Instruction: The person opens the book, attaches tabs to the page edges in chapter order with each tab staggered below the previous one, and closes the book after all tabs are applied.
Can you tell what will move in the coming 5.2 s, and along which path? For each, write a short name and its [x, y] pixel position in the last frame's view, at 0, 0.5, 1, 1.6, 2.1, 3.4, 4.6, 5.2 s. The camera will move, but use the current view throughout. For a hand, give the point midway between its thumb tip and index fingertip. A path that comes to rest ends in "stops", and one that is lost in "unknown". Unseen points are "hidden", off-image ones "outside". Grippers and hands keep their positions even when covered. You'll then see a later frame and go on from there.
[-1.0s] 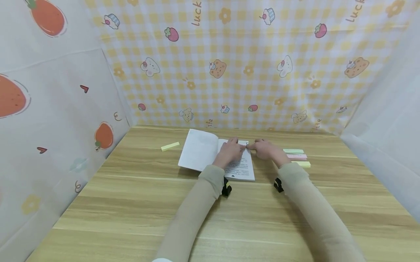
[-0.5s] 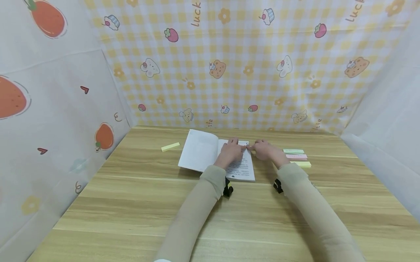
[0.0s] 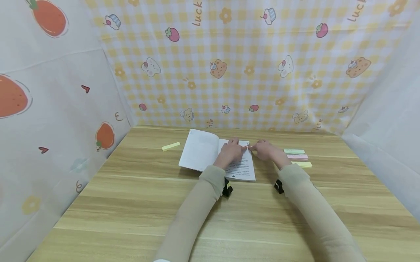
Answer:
left hand: [243, 149] [243, 151] [241, 152] [241, 146] [240, 145] [223, 151] [212, 160] [212, 166]
right hand: [252, 150] [253, 152] [250, 150] [248, 149] [247, 150] [246, 166] [248, 175] [247, 174]

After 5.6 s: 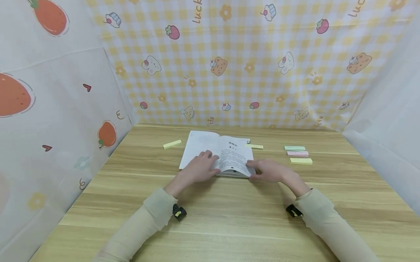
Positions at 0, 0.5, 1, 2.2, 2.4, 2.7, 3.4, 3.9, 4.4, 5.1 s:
yellow sticky tab: [255, 146] [255, 146] [254, 148] [250, 147] [252, 145] [254, 139] [249, 124] [236, 116] [230, 117] [214, 113]
left hand: [218, 165] [219, 166] [220, 166] [221, 162] [221, 161] [221, 161] [223, 158] [223, 157] [220, 152] [215, 143]
right hand: [246, 172] [244, 172] [242, 172] [240, 168] [244, 162] [246, 154] [235, 151] [228, 149] [224, 150] [216, 156]

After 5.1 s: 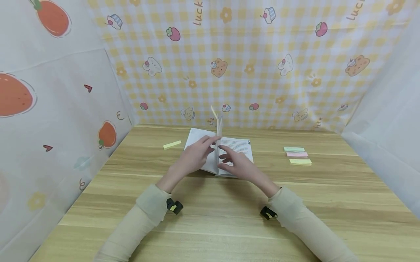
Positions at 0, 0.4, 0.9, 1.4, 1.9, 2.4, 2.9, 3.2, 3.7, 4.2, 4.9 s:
yellow sticky tab: [215, 114] [207, 115] [206, 113] [191, 121] [186, 132] [186, 135] [186, 140] stops
left hand: [215, 144] [211, 142] [206, 141] [195, 145] [189, 155] [191, 159] [199, 162] stops
right hand: [216, 156] [213, 164] [211, 170] [210, 174] [211, 175] stops

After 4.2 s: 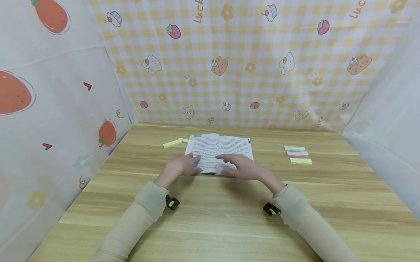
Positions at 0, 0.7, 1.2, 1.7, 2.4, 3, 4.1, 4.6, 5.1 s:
right hand: [216, 165] [228, 161] [234, 164] [240, 166] [241, 168] [238, 168] [232, 157] [230, 153] [227, 153]

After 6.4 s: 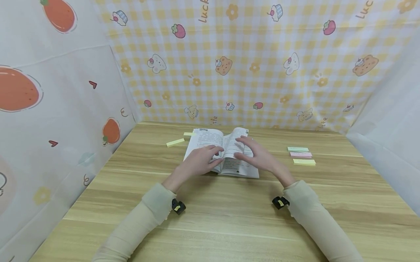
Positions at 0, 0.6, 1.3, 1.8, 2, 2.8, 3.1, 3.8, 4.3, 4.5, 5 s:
left hand: [221, 156] [220, 156] [220, 148] [215, 142] [212, 141] [200, 145] [199, 150] [202, 158] unknown
right hand: [234, 147] [233, 143] [224, 155] [220, 165] [219, 169] [216, 178] [216, 178] [216, 179] [219, 176] [223, 172] [224, 170]

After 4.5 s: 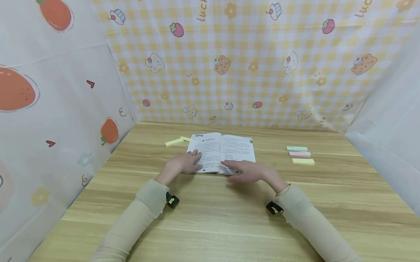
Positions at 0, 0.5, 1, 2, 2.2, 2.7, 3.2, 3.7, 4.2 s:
right hand: [222, 171] [223, 169] [223, 162] [218, 149] [217, 147] [215, 144] [215, 145] stops

